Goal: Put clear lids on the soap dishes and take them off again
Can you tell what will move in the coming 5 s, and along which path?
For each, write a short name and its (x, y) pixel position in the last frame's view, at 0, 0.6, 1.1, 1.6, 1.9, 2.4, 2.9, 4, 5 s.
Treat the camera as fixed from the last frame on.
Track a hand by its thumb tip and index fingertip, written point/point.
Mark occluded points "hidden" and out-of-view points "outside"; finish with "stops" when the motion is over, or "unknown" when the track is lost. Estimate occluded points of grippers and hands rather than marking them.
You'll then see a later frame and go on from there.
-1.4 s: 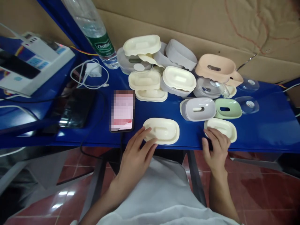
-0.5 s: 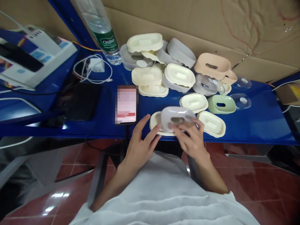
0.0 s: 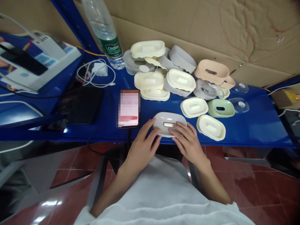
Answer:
grey slotted soap tray: (169, 124) (167, 123) (166, 123) (167, 116) (167, 116) (167, 116) (167, 116) (170, 122) (172, 125)
clear soap dish lid: (140, 64) (136, 62) (164, 97) (169, 118) (170, 116) (171, 116) (172, 116) (171, 116) (174, 125)
cream soap dish base: (148, 49) (148, 49) (148, 49) (148, 49) (132, 78) (144, 49) (144, 52) (139, 50) (139, 50)
left hand: (158, 136)/(161, 131) (163, 135)/(162, 124) (159, 135)/(151, 119) (139, 115)/(142, 98) (130, 88)/(133, 83) (138, 65)/(139, 60) (137, 61)/(142, 52) (162, 130)/(160, 114) (164, 134)/(161, 123)
right hand: (174, 138)/(169, 131) (145, 80)/(141, 72) (184, 89)/(177, 91) (187, 114)/(182, 107) (187, 114)/(185, 108) (186, 115)/(183, 110) (187, 114)/(184, 109) (177, 123)/(180, 108) (178, 137)/(175, 125)

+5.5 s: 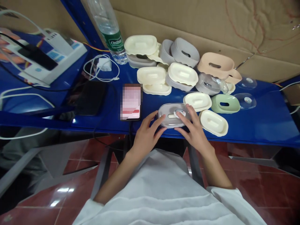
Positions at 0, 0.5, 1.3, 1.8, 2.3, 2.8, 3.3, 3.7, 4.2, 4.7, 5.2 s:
grey slotted soap tray: (173, 116) (204, 117) (256, 120) stops
clear soap dish lid: (173, 114) (211, 116) (258, 118) stops
cream soap dish base: (214, 122) (214, 122) (171, 119) (170, 125) hidden hidden hidden hidden hidden hidden hidden
green slotted soap tray: (225, 104) (225, 104) (227, 103) (171, 116) (174, 117) (172, 118) (172, 118) (173, 119) (170, 122) stops
clear soap dish lid: (213, 84) (213, 84) (213, 84) (213, 84) (213, 84) (213, 84) (213, 84) (216, 81) (222, 85) (170, 121) (169, 120)
left hand: (164, 128)/(165, 116) (192, 137)/(203, 130) (163, 132)/(168, 123) (162, 133)/(167, 120) (167, 132)/(169, 121) (164, 132)/(169, 123) (163, 131)/(168, 123) (164, 131)/(168, 124) (165, 134)/(164, 124) (165, 135)/(160, 109) (164, 135)/(163, 112)

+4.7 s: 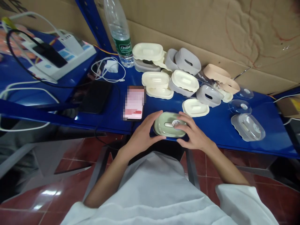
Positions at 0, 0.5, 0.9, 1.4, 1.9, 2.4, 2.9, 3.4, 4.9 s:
green slotted soap tray: (170, 125) (170, 124) (184, 126) (233, 130) (247, 124) (253, 124) stops
clear soap dish lid: (171, 124) (170, 123) (185, 125) (236, 129) (251, 123) (255, 122) stops
cream soap dish base: (195, 108) (195, 108) (195, 108) (195, 108) (195, 108) (186, 112) (174, 120) (167, 127) hidden
grey slotted soap tray: (209, 96) (209, 96) (209, 96) (209, 96) (209, 96) (209, 96) (203, 104) (170, 116) (169, 122)
clear soap dish lid: hidden hidden hidden hidden hidden hidden (212, 94) (212, 94) (170, 121)
left hand: (165, 137)/(163, 112) (164, 137)/(165, 115) (163, 134)/(164, 114) (163, 130)/(166, 123) (163, 130)/(166, 125) (167, 131)/(173, 119) (169, 133)/(170, 129) (167, 133)/(170, 117) (164, 133)/(166, 111)
right hand: (177, 139)/(173, 128) (173, 140)/(167, 126) (185, 140)/(190, 126) (229, 135)/(245, 124) (249, 128)/(261, 121) (190, 125)/(186, 114) (198, 116)/(195, 107) (173, 133)/(163, 126) (175, 135)/(174, 121)

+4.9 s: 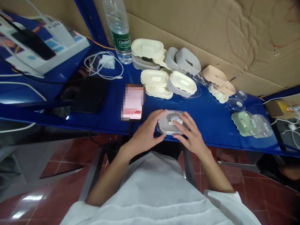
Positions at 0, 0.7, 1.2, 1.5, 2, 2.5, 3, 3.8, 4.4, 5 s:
grey slotted soap tray: (172, 123) (191, 119) (230, 113) stops
clear soap dish lid: (172, 121) (193, 117) (231, 112) stops
cream soap dish base: (183, 82) (183, 82) (183, 82) (187, 80) (170, 117) (169, 118) hidden hidden hidden hidden
grey slotted soap tray: (180, 92) (180, 92) (180, 92) (180, 92) (180, 92) (178, 102) (171, 117) (172, 118) (170, 119) (204, 104)
clear soap dish lid: hidden hidden hidden hidden (198, 93) (198, 93) (198, 93) (183, 109) (170, 117) (205, 102)
left hand: (164, 133)/(167, 111) (167, 134)/(171, 115) (166, 132)/(171, 119) (166, 131)/(170, 116) (164, 127)/(167, 120) (162, 126)/(166, 112) (163, 127)/(167, 120) (163, 128)/(160, 104) (163, 129)/(163, 107) (159, 110)/(161, 97)
right hand: (175, 135)/(175, 122) (191, 131)/(197, 117) (190, 101)/(193, 86) (191, 93)/(190, 89) (180, 116)/(177, 108) (182, 117)/(176, 112) (175, 130)/(168, 124) (199, 96)/(186, 99) (170, 132)/(165, 113) (185, 106)/(182, 91)

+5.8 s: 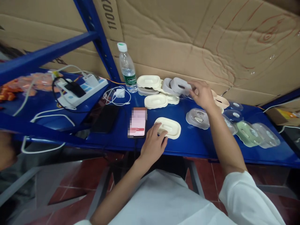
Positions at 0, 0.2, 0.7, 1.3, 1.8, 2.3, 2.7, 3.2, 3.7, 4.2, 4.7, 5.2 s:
grey slotted soap tray: (181, 86) (180, 85) (169, 123) (168, 125) (168, 126) (168, 126) (169, 127) (171, 130) (171, 137) (181, 137) (244, 148) (240, 134)
clear soap dish lid: hidden hidden (179, 96) (179, 96) (179, 96) (180, 95) (180, 96) (185, 92) (171, 135) (182, 135) (246, 147) (241, 133)
left hand: (166, 138)/(168, 134) (165, 138)/(167, 129) (164, 136)/(163, 121) (163, 136)/(164, 125) (164, 136)/(164, 126) (164, 137)/(165, 126) (164, 137)/(165, 127) (165, 140)/(165, 133) (164, 145)/(162, 128) (164, 146)/(162, 130) (163, 143)/(165, 137) (164, 140)/(168, 132)
right hand: (186, 93)/(185, 86) (184, 93)/(182, 87) (172, 135)/(167, 130) (171, 138)/(162, 131) (176, 107)/(172, 105) (173, 99)/(173, 90) (172, 100)/(174, 93) (181, 102)/(183, 92) (178, 149)/(170, 135) (183, 149)/(184, 134) (236, 152)/(252, 146) (231, 131)/(241, 122)

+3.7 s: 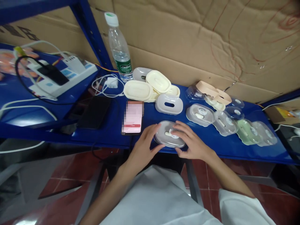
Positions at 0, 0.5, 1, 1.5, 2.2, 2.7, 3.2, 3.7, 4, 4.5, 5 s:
cream soap dish base: (137, 90) (137, 90) (137, 90) (137, 90) (148, 92) (165, 121) hidden hidden hidden hidden hidden
grey slotted soap tray: (171, 134) (180, 134) (243, 146) (242, 132) stops
clear soap dish lid: (171, 133) (182, 133) (245, 145) (243, 131) stops
grey slotted soap tray: (169, 104) (169, 104) (169, 104) (169, 104) (171, 96) (165, 112) (162, 112) (160, 115) stops
left hand: (162, 143)/(161, 125) (162, 143)/(161, 126) (161, 141)/(164, 134) (163, 138)/(168, 129) (152, 102)/(153, 93) (166, 127)/(169, 125) (157, 117)/(158, 115) (149, 100)/(150, 93) (143, 103)/(144, 90) (146, 103)/(147, 89) (146, 98)/(146, 88)
right hand: (177, 147)/(170, 133) (182, 147)/(185, 132) (235, 150)/(252, 145) (234, 129)/(245, 120) (176, 105)/(172, 100) (167, 113)/(164, 111) (161, 124)/(156, 118) (162, 122)/(158, 118) (161, 121)/(158, 118) (165, 117)/(160, 115) (186, 95)/(182, 94)

